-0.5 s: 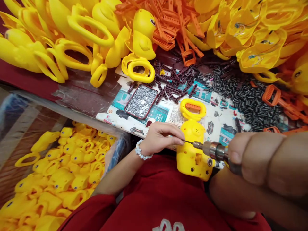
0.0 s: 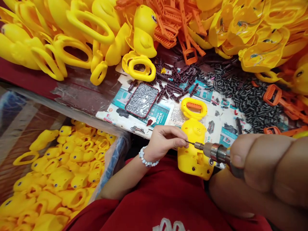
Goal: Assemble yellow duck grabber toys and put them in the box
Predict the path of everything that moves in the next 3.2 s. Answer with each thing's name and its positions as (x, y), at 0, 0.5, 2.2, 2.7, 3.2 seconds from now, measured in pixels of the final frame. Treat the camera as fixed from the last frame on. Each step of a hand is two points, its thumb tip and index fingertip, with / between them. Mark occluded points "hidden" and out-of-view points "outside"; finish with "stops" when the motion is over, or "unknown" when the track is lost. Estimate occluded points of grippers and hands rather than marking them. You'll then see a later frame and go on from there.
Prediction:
grey electric screwdriver: hidden (256, 50) hidden hidden (301, 80)
assembled yellow duck grabber: (194, 144) (193, 135) (197, 146) (197, 146) (195, 135)
left hand: (191, 143)/(186, 140) (215, 192)/(216, 173) (168, 118)/(165, 120) (190, 141)/(182, 139) (219, 196)/(215, 170)

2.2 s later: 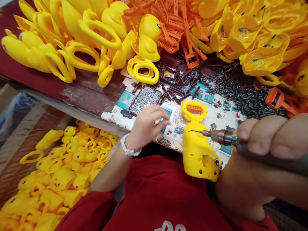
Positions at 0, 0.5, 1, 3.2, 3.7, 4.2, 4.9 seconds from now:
assembled yellow duck grabber: (198, 146) (198, 146) (197, 137) (66, 82) (46, 61) (43, 51) (43, 51)
yellow duck half shell with handle: hidden hidden hidden hidden hidden (72, 107) (190, 134)
left hand: (170, 119)/(168, 121) (192, 142)/(184, 140) (221, 196)/(217, 171) (22, 82)/(45, 74) outside outside/(30, 54) (185, 146)/(176, 117)

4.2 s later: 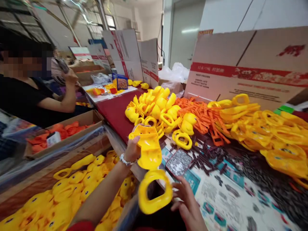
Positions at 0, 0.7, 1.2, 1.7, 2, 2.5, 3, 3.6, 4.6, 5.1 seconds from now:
yellow duck half shell with handle: (150, 157) (225, 216) (216, 225) (212, 222) (212, 218) (212, 220) (213, 220) (212, 216) (211, 214) (211, 212)
small dark plastic pin: hidden hidden hidden (220, 190) (212, 187) (212, 184) stops
left hand: (139, 133)/(145, 129) (223, 230)/(211, 190) outside outside/(234, 227) outside/(231, 230) outside/(230, 230) outside outside/(232, 225) outside/(232, 225) outside/(234, 225)
right hand: (183, 204)/(179, 182) outside (232, 171)/(225, 170) (224, 194)/(224, 192) (216, 187)/(213, 184) (217, 186)/(213, 185) (214, 185)/(211, 188) (217, 173)/(214, 172) (225, 192)/(221, 193) (214, 141)/(215, 140)

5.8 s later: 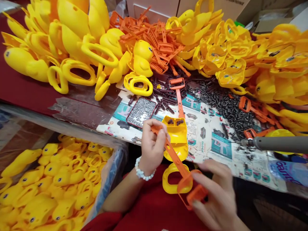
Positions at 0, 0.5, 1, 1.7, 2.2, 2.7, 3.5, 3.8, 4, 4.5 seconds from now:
yellow duck half shell with handle: (177, 148) (177, 148) (177, 148) (180, 150) (180, 150) (184, 150) (184, 150) (184, 149) (188, 150) (189, 160)
orange plastic lever: (179, 164) (208, 156) (199, 153) (190, 151) (188, 151) (188, 153) (190, 152) (190, 152) (189, 157) (194, 162)
left hand: (165, 129)/(161, 127) (183, 128)/(179, 113) (177, 126)/(183, 113) (171, 128)/(177, 119) (172, 128)/(177, 119) (174, 129)/(177, 118) (174, 123)/(178, 124) (179, 127)/(180, 121) (184, 130)/(183, 123) (190, 139)/(186, 132)
right hand: (190, 193)/(186, 177) (203, 162)/(203, 146) (199, 165)/(197, 149) (193, 163)/(187, 147) (193, 161)/(187, 146) (193, 161)/(185, 147) (194, 161)/(187, 147) (193, 162)/(188, 150) (194, 165)/(191, 165) (195, 171)/(192, 168)

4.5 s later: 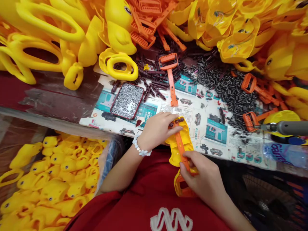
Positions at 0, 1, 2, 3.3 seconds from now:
yellow duck half shell with handle: (181, 148) (176, 142) (177, 146) (180, 142)
orange plastic lever: (183, 154) (178, 149) (175, 148) (181, 144)
left hand: (182, 127)/(178, 119) (171, 113)/(169, 112) (163, 131)/(164, 123) (169, 133)/(168, 129)
right hand: (185, 160)/(182, 157) (182, 125)/(179, 125) (169, 124)/(168, 123) unknown

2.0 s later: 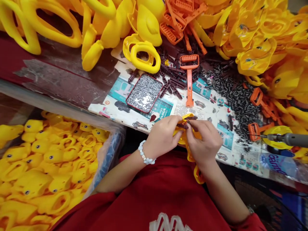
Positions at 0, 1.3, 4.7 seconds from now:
yellow duck half shell with handle: (192, 146) (192, 144) (180, 118)
orange plastic lever: (193, 148) (197, 145) (172, 121)
left hand: (180, 129)/(183, 122) (184, 133)/(183, 129) (148, 123)/(147, 116)

